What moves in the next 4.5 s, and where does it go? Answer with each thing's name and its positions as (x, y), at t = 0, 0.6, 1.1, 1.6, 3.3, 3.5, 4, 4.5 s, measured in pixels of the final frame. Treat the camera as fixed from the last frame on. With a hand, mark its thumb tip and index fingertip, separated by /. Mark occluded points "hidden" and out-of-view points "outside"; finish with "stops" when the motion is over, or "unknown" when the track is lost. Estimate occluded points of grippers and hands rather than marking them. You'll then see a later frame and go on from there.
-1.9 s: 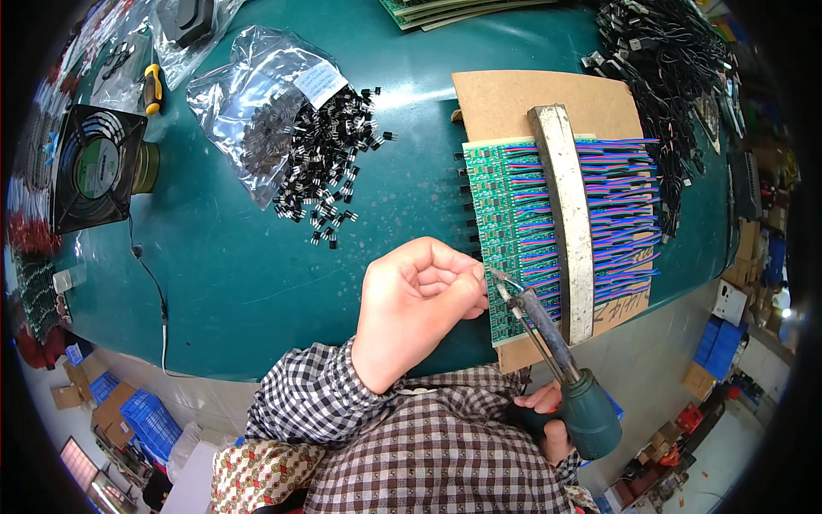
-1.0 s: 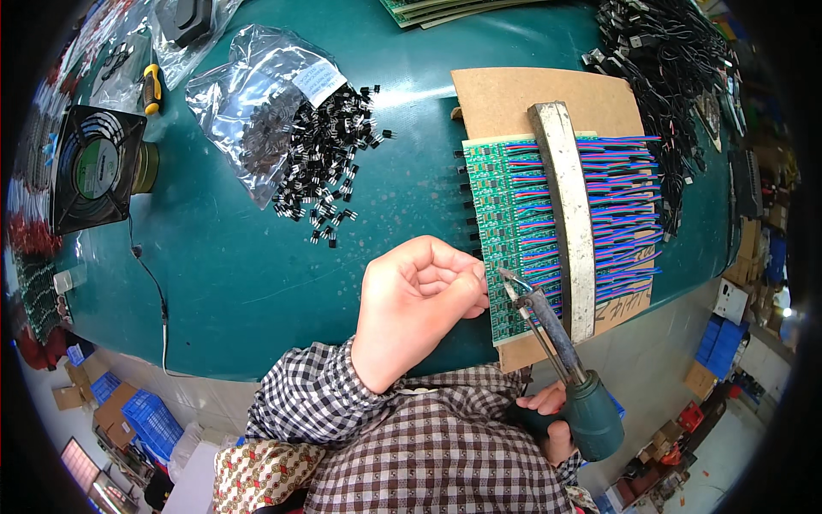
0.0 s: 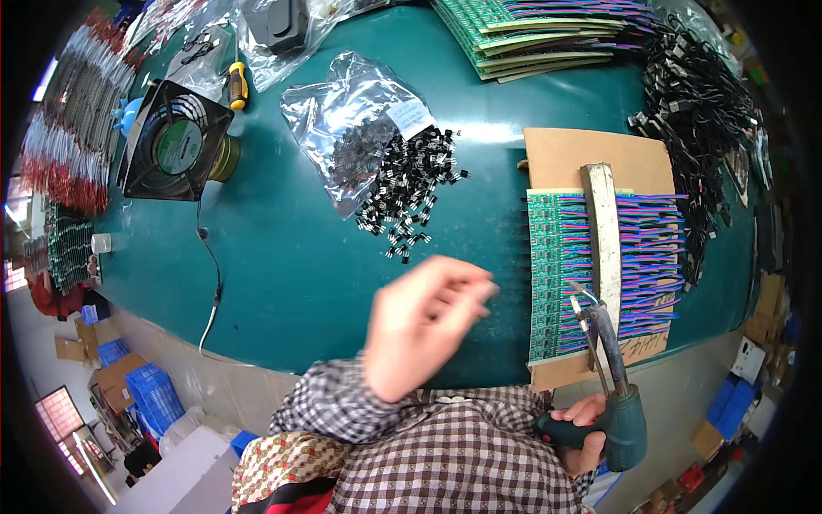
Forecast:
green soldering gun: (622, 396) (636, 389) (630, 365) (636, 381) (594, 412) stops
small black three-pin component: hidden (522, 317) (581, 382) (527, 334) (529, 306) stops
left hand: (481, 285)/(483, 278) (491, 309)/(493, 303) (542, 401)/(560, 385) (517, 340)/(519, 330) (520, 307)/(520, 310) stops
right hand: (602, 433)/(585, 413) (617, 431)/(605, 385) (564, 399)/(587, 380) (574, 413)/(589, 390) (564, 446)/(570, 421) (562, 446)/(569, 420) (560, 447)/(566, 422) (566, 448)/(562, 432)

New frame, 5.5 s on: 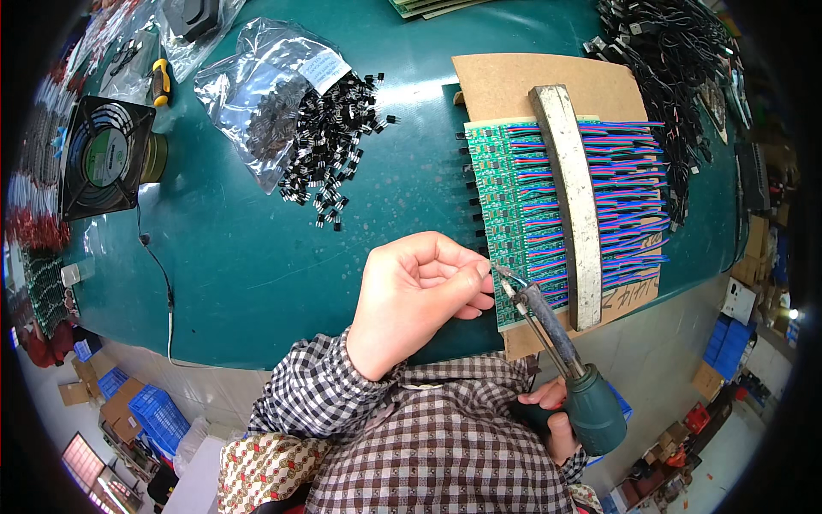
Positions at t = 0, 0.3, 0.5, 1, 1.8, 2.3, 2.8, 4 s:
green soldering gun: (581, 378) (587, 381) (591, 381) (603, 369) (618, 351) (620, 354) (620, 368) (584, 386)
small black three-pin component: hidden hidden hidden hidden hidden (443, 267) (490, 278) (492, 278)
right hand: (551, 419)/(551, 391) (558, 423)/(560, 376) (565, 423)/(564, 376) (581, 412)/(563, 389) (593, 395)/(577, 366) (600, 399)/(581, 359) (595, 412)/(583, 370) (551, 425)/(556, 400)

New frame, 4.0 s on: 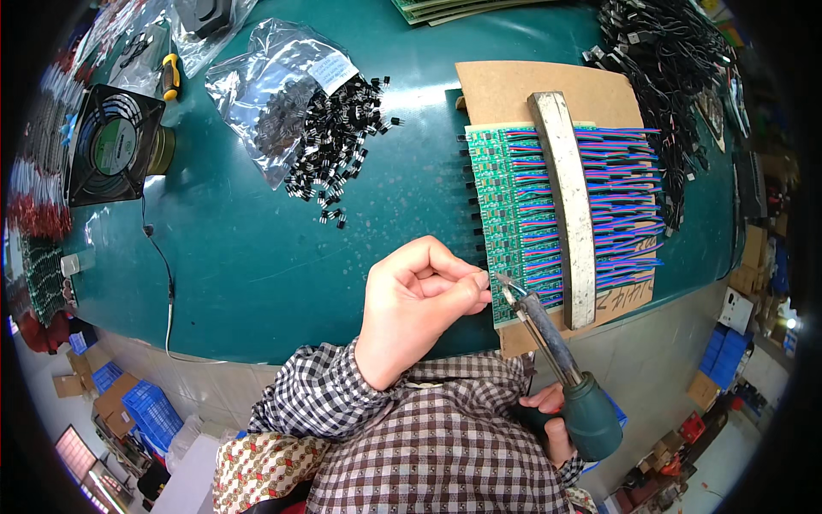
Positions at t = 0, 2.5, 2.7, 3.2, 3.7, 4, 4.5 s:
green soldering gun: (578, 385) (582, 390) (589, 385) (606, 357) (614, 353) (622, 350) (612, 341)
small black three-pin component: hidden hidden hidden hidden (339, 213) (386, 266) (541, 370)
left hand: (477, 275)/(468, 275) (475, 278)/(466, 276) (475, 278)/(467, 274) (340, 237)/(324, 230) (324, 224)/(315, 221) (373, 278)/(368, 269) (523, 372)/(532, 353)
right hand: (545, 424)/(550, 400) (556, 427)/(560, 382) (563, 423)/(557, 395) (586, 400)/(571, 376) (593, 394)/(584, 363) (601, 392)/(596, 350) (540, 375)/(574, 352)

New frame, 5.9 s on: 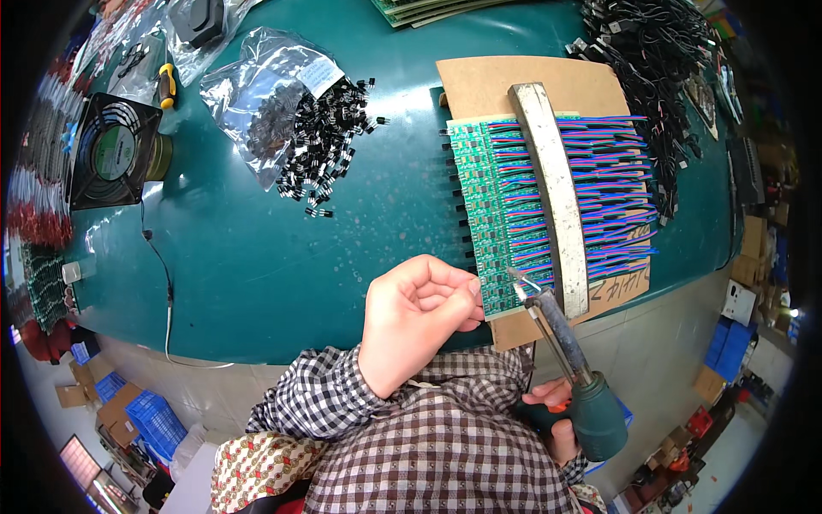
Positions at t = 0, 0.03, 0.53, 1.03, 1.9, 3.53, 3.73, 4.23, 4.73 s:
green soldering gun: (587, 385) (584, 386) (574, 385) (573, 383) (569, 387) (578, 391) (578, 390) (600, 364) (604, 361)
left hand: (472, 284)/(470, 283) (473, 284)/(471, 282) (472, 284)/(469, 287) (474, 286)/(470, 287) (475, 286)/(470, 286) (473, 284)/(470, 287) (471, 283)/(468, 286) (368, 273)/(355, 248) (316, 220)/(315, 211)
right hand: (556, 425)/(562, 387) (556, 426)/(562, 388) (542, 423)/(547, 396) (543, 423)/(545, 398) (539, 427)/(540, 408) (550, 428)/(551, 385) (548, 427)/(541, 396) (578, 405)/(574, 361) (582, 407)/(571, 358)

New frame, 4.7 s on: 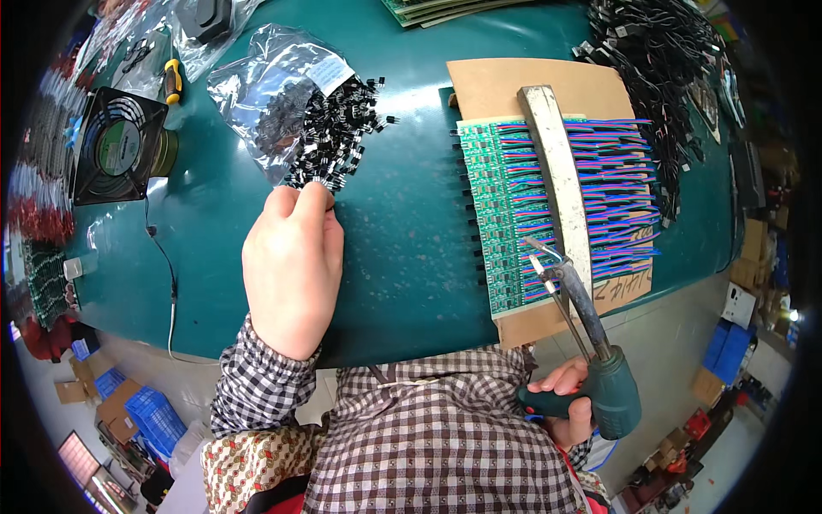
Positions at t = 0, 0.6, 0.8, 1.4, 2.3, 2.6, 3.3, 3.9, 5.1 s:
green soldering gun: (608, 360) (613, 358) (610, 346) (593, 338) (583, 383) (576, 385) (578, 389) (592, 380) (616, 353)
small black three-pin component: hidden (355, 238) (495, 353) (520, 364) (486, 282) (486, 282) (487, 281) (485, 280) (484, 295)
small black three-pin component: hidden hidden hidden hidden (405, 236) (405, 236) (405, 236) (405, 236) (406, 268)
left hand: (324, 219)/(323, 211) (337, 246)/(330, 240) (461, 341)/(451, 304) (486, 378)/(492, 342) (478, 288)/(479, 282) (480, 287)/(479, 281) (478, 287)/(478, 283) (477, 286)/(478, 280) (408, 291)/(398, 271)
right hand: (586, 405)/(575, 357) (592, 404)/(577, 361) (564, 390)/(565, 355) (523, 373)/(543, 357) (565, 429)/(543, 407) (558, 428)/(540, 409) (558, 432)/(542, 409) (575, 427)/(549, 401) (596, 406)/(581, 349)

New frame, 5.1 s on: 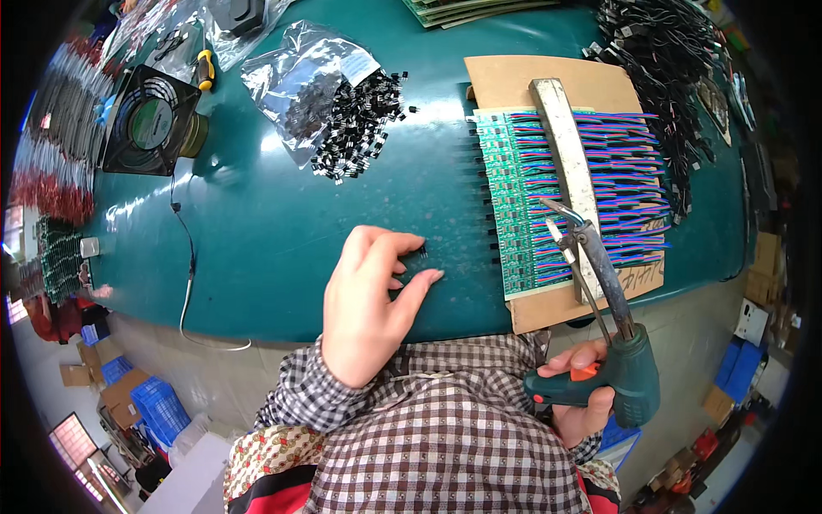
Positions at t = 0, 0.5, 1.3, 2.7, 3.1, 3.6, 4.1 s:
green soldering gun: (628, 339) (629, 339) (624, 305) (620, 355) (606, 377) (592, 386) (587, 385)
small black three-pin component: (423, 248) (470, 298) (556, 359) (500, 284) (502, 278) stops
left hand: (424, 270)/(415, 249) (454, 305)/(447, 295) (513, 373)/(531, 372) (494, 282)/(493, 278) (496, 277)/(493, 280) stops
right hand: (608, 393)/(593, 338) (607, 393)/(587, 341) (547, 377)/(583, 319) (588, 402)/(593, 355) (581, 419)/(576, 374) (571, 423)/(558, 393) (565, 422)/(551, 401)

